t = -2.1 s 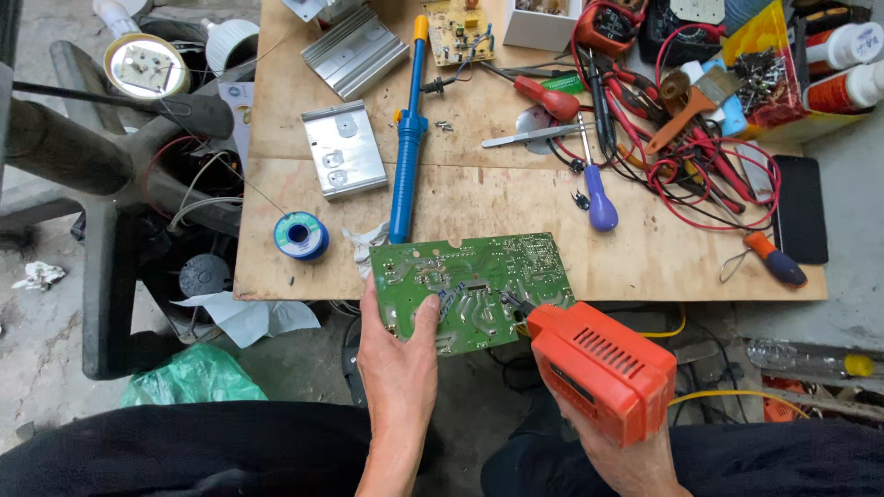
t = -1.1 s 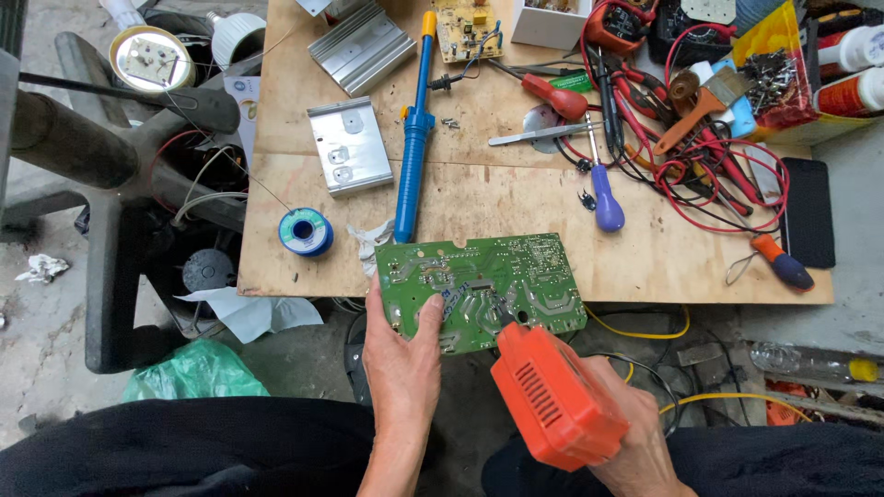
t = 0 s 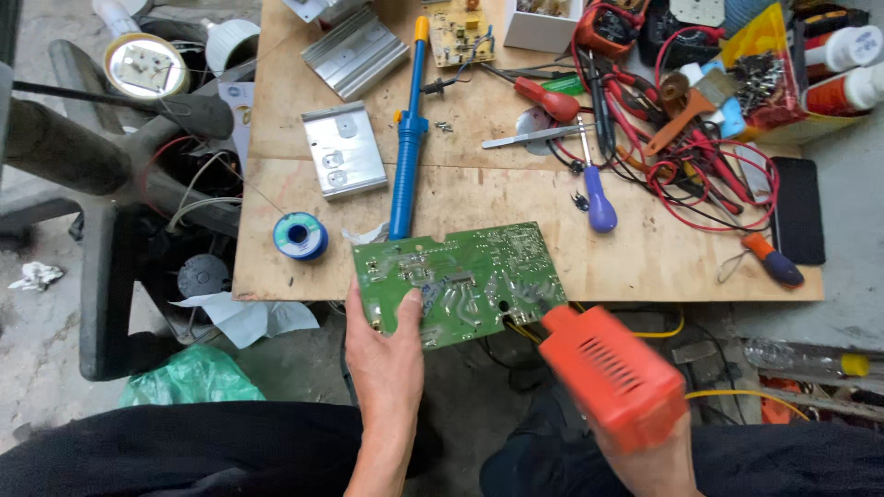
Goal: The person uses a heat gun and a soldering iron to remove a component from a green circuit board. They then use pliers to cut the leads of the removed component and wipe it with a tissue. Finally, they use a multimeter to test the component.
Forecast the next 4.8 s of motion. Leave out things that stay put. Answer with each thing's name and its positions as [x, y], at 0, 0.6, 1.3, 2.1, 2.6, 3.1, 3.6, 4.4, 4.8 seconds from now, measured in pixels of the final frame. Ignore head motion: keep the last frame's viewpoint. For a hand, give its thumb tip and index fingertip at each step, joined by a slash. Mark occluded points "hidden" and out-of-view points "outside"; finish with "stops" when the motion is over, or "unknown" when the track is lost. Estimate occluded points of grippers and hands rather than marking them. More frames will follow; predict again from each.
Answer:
green circuit board: [463, 284] [471, 224] [470, 217] [471, 214] [450, 215] [499, 231] [517, 224] [494, 220] [494, 220]
orange soldering gun: [610, 373] [644, 274] [657, 275] stops
small black electronic component: hidden hidden [512, 239] [519, 249] [555, 225] [640, 270] [558, 303] [462, 343] [447, 333]
left hand: [410, 294]/[357, 270] [379, 254]/[379, 247] [444, 314]/[463, 299] [437, 322]/[466, 311] [427, 315]/[442, 298] [447, 278]/[409, 267] [452, 319]/[440, 285] [438, 329]/[456, 328] [422, 320]/[439, 322]
right hand: [584, 392]/[610, 330] [646, 313]/[684, 286] [523, 283]/[531, 219] [528, 266]/[526, 230] [543, 252]/[566, 210] [641, 296]/[636, 262] [589, 310]/[544, 305] [466, 372]/[461, 323] [454, 366]/[462, 299]

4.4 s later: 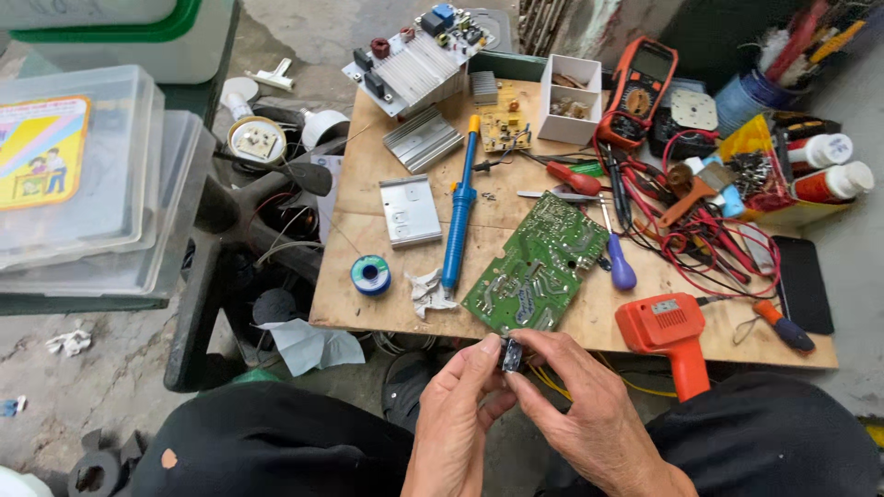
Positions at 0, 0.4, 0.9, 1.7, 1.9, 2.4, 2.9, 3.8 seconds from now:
green circuit board: [536, 268] [536, 268] [536, 268] [531, 271] [531, 272] [527, 254] [517, 258] [517, 258]
small black electronic component: [511, 355] [496, 350] [508, 353] [482, 348] [477, 344] [444, 302] [402, 206] [591, 86]
left hand: [491, 343]/[504, 346] [475, 340]/[488, 344] [476, 345]/[489, 333] [475, 348]/[473, 331] [485, 355]/[465, 329] [455, 315]/[433, 298] [408, 240]/[401, 188] [605, 103]/[583, 80]
right hand: [515, 377]/[512, 335] [503, 376]/[512, 320] [504, 372]/[514, 312] [568, 302]/[578, 299] [564, 295]/[566, 291] [591, 220]/[579, 228] [580, 221]/[566, 229] [855, 135]/[820, 130]

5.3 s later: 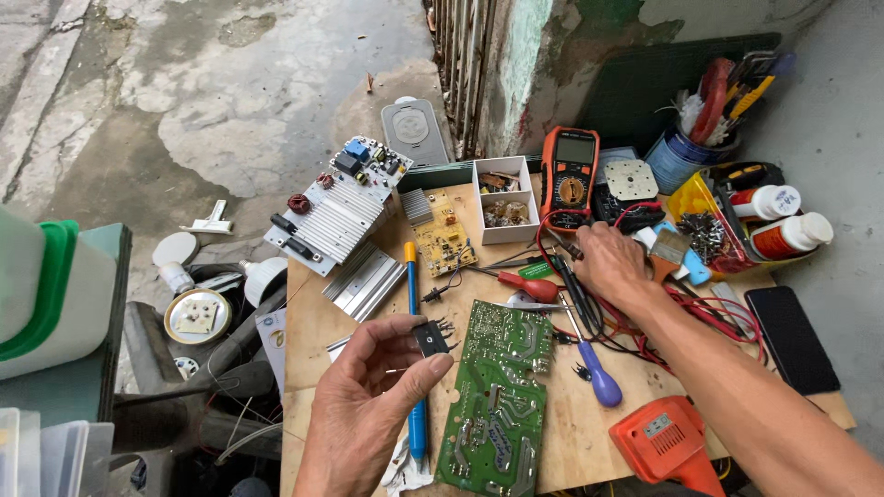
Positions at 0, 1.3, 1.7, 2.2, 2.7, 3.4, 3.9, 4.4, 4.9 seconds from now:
small black electronic component: [431, 338] [467, 328] [469, 331] [470, 330] [472, 331] [476, 337] [477, 336] [451, 346] [483, 380]
red and black pliers: hidden [548, 441] [542, 439] [541, 434] [542, 430] [549, 428] [546, 425] [687, 407] [582, 441]
left hand: [444, 363]/[425, 328] [471, 345]/[460, 318] [472, 346]/[462, 319] [473, 344]/[464, 319] [475, 345]/[461, 320] [480, 353]/[470, 326] [484, 353]/[474, 325] [441, 347]/[453, 318] [481, 381]/[475, 372]
right hand: [582, 261]/[586, 248] [526, 447]/[494, 447] [522, 450]/[494, 453] [522, 442]/[490, 456] [524, 431]/[500, 456] [530, 430]/[494, 447] [527, 420]/[514, 452] [683, 398]/[653, 459] [569, 463]/[586, 430]

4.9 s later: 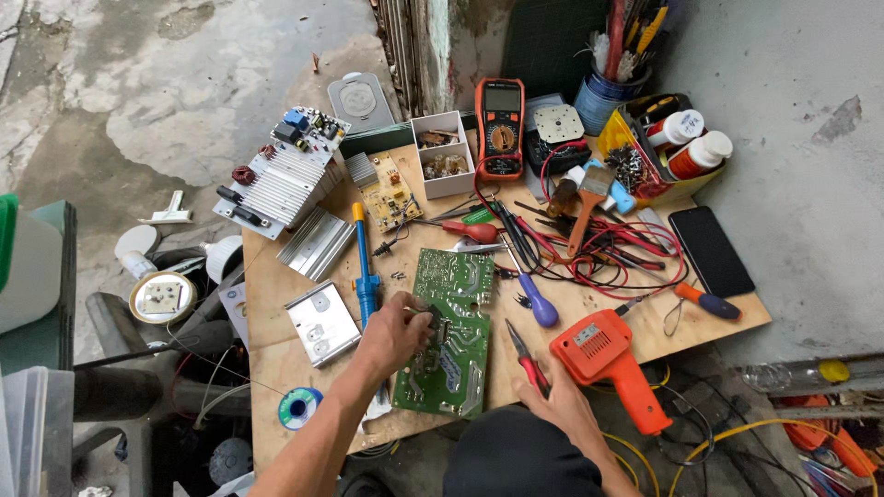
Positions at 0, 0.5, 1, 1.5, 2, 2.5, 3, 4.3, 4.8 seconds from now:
green circuit board: [449, 331] [449, 331] [449, 331] [449, 331] [449, 331] [449, 331] [449, 331] [447, 332] [355, 326]
small black electronic component: [431, 316] [374, 289] [184, 347] [262, 437] [267, 420] [253, 429] [252, 420] hidden hidden
plastic container with green lid: outside outside outside outside outside outside outside [592, 361] [541, 361]
left hand: [428, 316]/[424, 311] [359, 286]/[365, 288] [152, 369]/[170, 344] [258, 430]/[252, 428] [254, 420]/[254, 417] [237, 425]/[238, 426] [240, 419]/[243, 413] [429, 335]/[423, 338] [328, 342]/[304, 317]
right hand: [518, 383]/[537, 357] [507, 380]/[526, 344] [399, 365]/[396, 334] [203, 323]/[202, 271] outside outside outside/[19, 220] [647, 398]/[634, 378] [591, 398]/[588, 374]

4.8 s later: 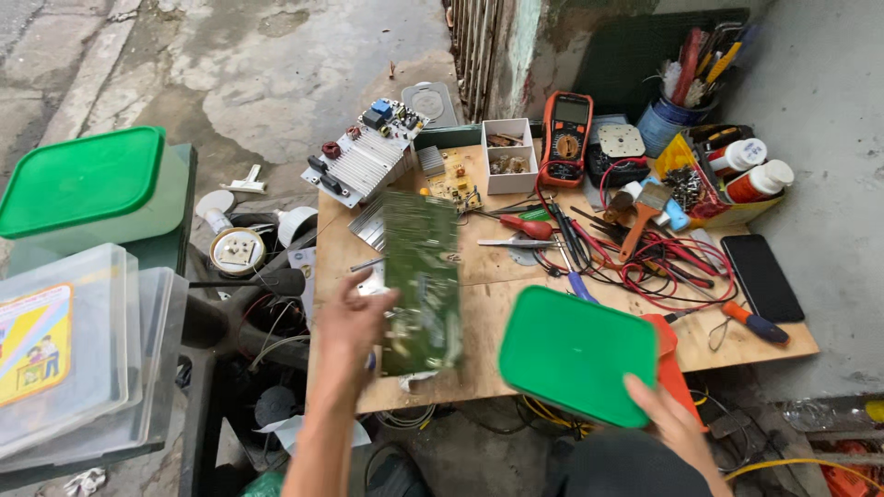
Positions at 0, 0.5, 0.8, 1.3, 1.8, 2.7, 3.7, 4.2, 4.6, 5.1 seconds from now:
green circuit board: [420, 284] [363, 299] stops
small black electronic component: hidden hidden hidden hidden [490, 315] [490, 315] [506, 305] [507, 317] [501, 320] [492, 323]
plastic container with green lid: [579, 356] [496, 318] stops
crumpled white tissue: [412, 380] [412, 380] [412, 380] [412, 380] [412, 380] [419, 376] [463, 333] [491, 301] [495, 341] [499, 339]
left hand: [396, 293]/[375, 271] [337, 302]/[319, 298] [387, 293]/[379, 277] [507, 312]/[509, 284] [408, 248]/[402, 226] [411, 391]/[404, 395] [451, 327]/[454, 339] [493, 321]/[502, 286] [495, 343]/[482, 298] [487, 323]/[489, 324]
right hand: [631, 389]/[626, 371] [535, 318]/[543, 311] [609, 352]/[596, 342] [700, 384]/[679, 378] [724, 322]/[712, 309] [520, 340]/[518, 319] [513, 317]/[522, 314] [512, 318]/[518, 315] [511, 323]/[503, 319] [506, 325]/[496, 319]

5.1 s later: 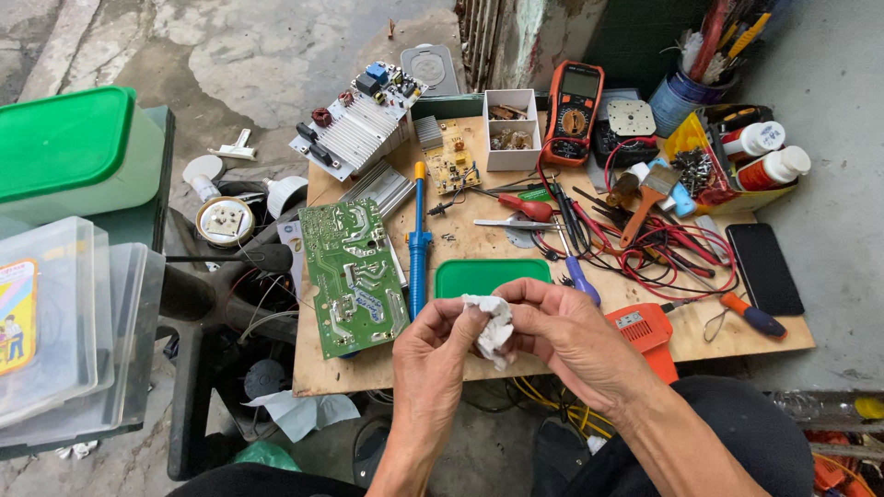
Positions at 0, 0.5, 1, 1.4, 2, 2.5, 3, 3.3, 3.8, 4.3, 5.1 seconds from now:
small black electronic component: [486, 309] [477, 312] [471, 300] [480, 307] [467, 305] [460, 318] [470, 318] [475, 318] [481, 319] [475, 325] hidden
crumpled white tissue: [492, 326] [460, 308] [474, 328] [462, 323] [463, 319] [459, 328] [459, 329] [467, 334] [475, 323] [474, 347] [477, 328]
left hand: [480, 309]/[483, 310] [444, 294]/[460, 298] [466, 324]/[458, 290] [454, 303]/[471, 305] [437, 313]/[455, 287] [455, 321]/[459, 296] [451, 321]/[446, 304] [464, 328]/[456, 313] [464, 336]/[459, 307] [468, 333]/[482, 339] [467, 332]/[472, 318]
right hand: [500, 312]/[490, 305] [495, 303]/[489, 296] [493, 301]/[491, 294] [485, 307]/[485, 301] [482, 319]/[480, 309] [470, 344]/[462, 329] [489, 326]/[483, 315] [489, 320]/[490, 310] [491, 323]/[493, 316] [487, 330]/[481, 324] [485, 339]/[482, 324]

